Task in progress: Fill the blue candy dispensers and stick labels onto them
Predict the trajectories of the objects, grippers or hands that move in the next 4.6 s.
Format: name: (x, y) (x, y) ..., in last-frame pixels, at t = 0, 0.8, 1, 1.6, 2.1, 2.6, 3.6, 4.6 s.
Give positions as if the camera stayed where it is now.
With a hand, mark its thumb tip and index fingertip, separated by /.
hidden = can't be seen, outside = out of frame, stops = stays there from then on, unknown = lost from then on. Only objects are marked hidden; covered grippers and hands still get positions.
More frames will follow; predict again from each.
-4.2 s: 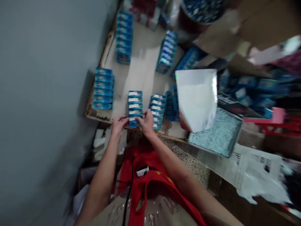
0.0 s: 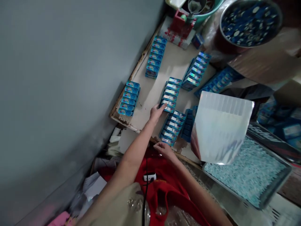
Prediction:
holographic label sheet: (221, 127) (221, 127) (221, 127) (221, 127) (221, 127) (221, 127) (221, 127) (214, 125)
row of blue candy dispensers: (129, 99) (129, 99) (136, 106) (150, 110) stops
shiny label strip: hidden hidden hidden hidden (143, 106) (145, 100) (148, 96) (148, 96)
left hand: (167, 105)/(162, 105) (121, 106)/(122, 110) (129, 101)/(126, 102) (134, 105)/(138, 105) (142, 104)/(140, 106) (141, 98)/(141, 101) unknown

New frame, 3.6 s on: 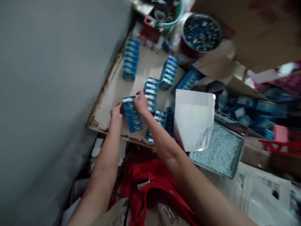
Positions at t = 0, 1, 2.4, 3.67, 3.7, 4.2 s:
shiny label strip: hidden hidden (159, 121) (131, 107) stops
right hand: (136, 99)/(136, 96) (219, 92)/(214, 87) (165, 120)/(164, 122) (135, 103)/(139, 106) (134, 103)/(138, 106) (133, 115)/(140, 110)

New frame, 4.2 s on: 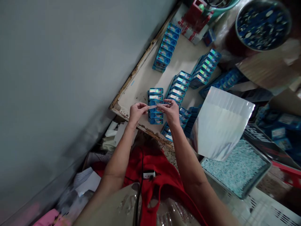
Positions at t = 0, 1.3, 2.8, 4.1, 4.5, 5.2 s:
holographic label sheet: (222, 123) (222, 123) (289, 133) (228, 124) (233, 126) (230, 121)
left hand: (151, 106)/(147, 107) (150, 106)/(147, 105) outside/(292, 103) (231, 98)/(224, 92) (221, 97)/(222, 88) (204, 94)/(200, 98)
right hand: (158, 104)/(164, 101) (171, 141)/(169, 138) outside (263, 103)/(255, 103) (219, 103)/(215, 96) (234, 126)/(226, 128)

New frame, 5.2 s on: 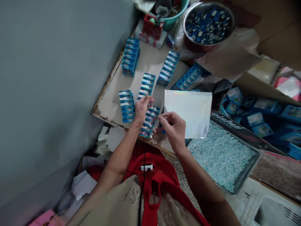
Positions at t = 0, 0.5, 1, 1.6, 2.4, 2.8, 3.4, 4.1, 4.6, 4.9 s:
shiny label strip: (157, 117) (133, 121) (124, 112) (127, 111) stops
shiny label strip: hidden hidden hidden (131, 118) (123, 122) (125, 117) (127, 115) stops
shiny label strip: hidden hidden hidden hidden hidden hidden hidden hidden (175, 98) (172, 123)
left hand: (149, 93)/(153, 97) (130, 119)/(130, 121) (120, 111)/(121, 113) (123, 111)/(123, 112) (121, 120)/(121, 123) (123, 116)/(122, 118) unknown
right hand: (159, 117)/(160, 119) (133, 119)/(137, 122) (126, 109)/(129, 112) (130, 109)/(136, 110) (125, 119)/(132, 116) (128, 115)/(133, 114) (133, 114)/(134, 110) (177, 92)/(174, 88) (175, 101)/(174, 102) (173, 118)/(173, 121)

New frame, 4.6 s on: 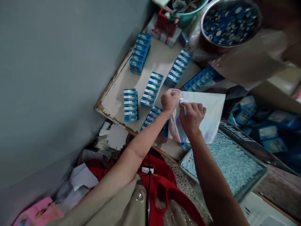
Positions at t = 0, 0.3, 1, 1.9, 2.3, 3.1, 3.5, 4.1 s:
holographic label sheet: (198, 116) (190, 115) stops
row of blue candy dispensers: (140, 54) (140, 54) (140, 54) (140, 54) (140, 54) (138, 52) (135, 59) (130, 71)
shiny label strip: (182, 102) (177, 130) (129, 124) (126, 120) (124, 119) hidden hidden hidden
left hand: (179, 91)/(178, 92) (171, 90)/(168, 88) (128, 123)/(128, 124) (126, 119)/(126, 120) (118, 99)/(118, 97) (148, 51)/(137, 35) unknown
right hand: (182, 105)/(181, 105) (178, 124)/(178, 127) (133, 124)/(136, 126) (131, 119)/(137, 120) (130, 120)/(134, 122) (144, 105)/(145, 107) (149, 101)/(149, 103) (145, 80)/(147, 78)

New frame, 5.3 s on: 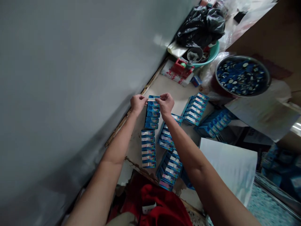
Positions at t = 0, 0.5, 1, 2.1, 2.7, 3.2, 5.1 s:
shiny label strip: hidden hidden hidden hidden (213, 157) (161, 127) (153, 104)
left hand: (149, 98)/(147, 99) (148, 97)/(147, 98) (151, 94)/(149, 93) (216, 139)/(216, 139) (187, 137)/(188, 140) (157, 125)/(152, 126) (149, 109)/(145, 112)
right hand: (156, 98)/(160, 97) (156, 98)/(160, 94) (163, 96)/(165, 93) (227, 161)/(223, 153) (215, 157)/(211, 158) (165, 127)/(167, 130) (154, 109)/(160, 109)

